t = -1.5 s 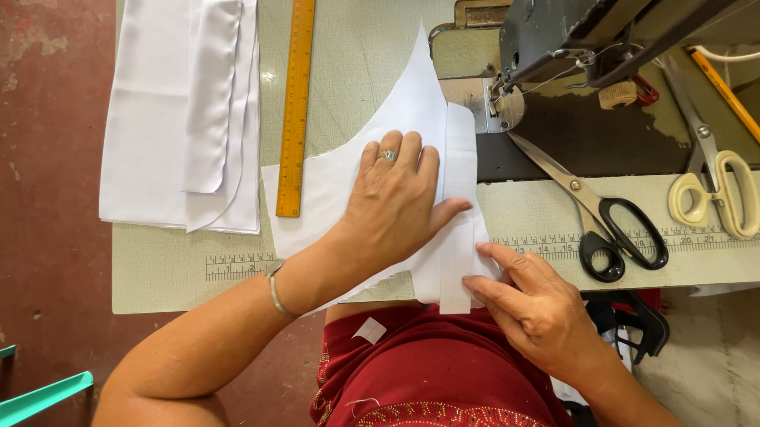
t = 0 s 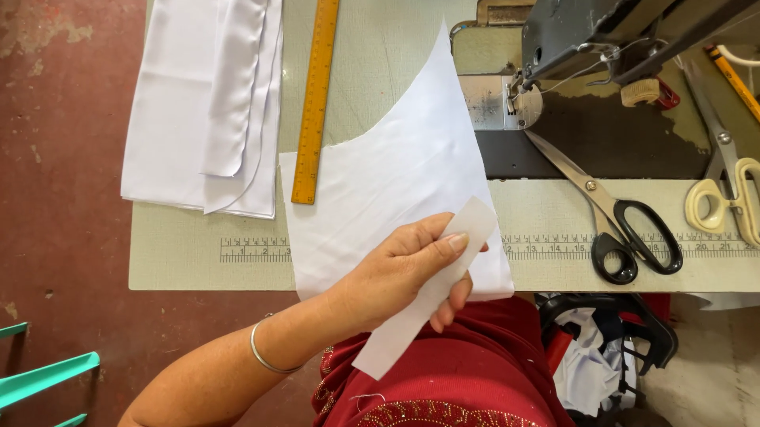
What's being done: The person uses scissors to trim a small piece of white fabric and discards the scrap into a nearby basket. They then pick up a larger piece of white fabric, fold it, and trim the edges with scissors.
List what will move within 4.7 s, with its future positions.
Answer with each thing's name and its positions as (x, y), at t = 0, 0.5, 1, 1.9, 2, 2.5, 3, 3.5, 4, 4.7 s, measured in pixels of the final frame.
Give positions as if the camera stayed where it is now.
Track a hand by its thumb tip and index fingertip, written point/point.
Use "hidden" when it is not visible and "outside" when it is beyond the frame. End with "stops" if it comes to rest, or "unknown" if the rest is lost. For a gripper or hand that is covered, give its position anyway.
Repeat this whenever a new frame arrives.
narrow white fabric strip: (430, 292) (420, 292) (410, 294) (408, 296) (407, 298) (408, 305) stops
black-handled scissors: (602, 202) (602, 202) (602, 202) (517, 323) (509, 323) (502, 320) stops
left hand: (466, 238)/(469, 256) (461, 238)/(477, 256) (458, 244)/(478, 270) (447, 252)/(458, 281) (441, 258)/(458, 282) (444, 263)/(459, 289) (443, 263)/(459, 291) (441, 262)/(458, 288) (441, 256)/(460, 281) (444, 263)/(464, 289)

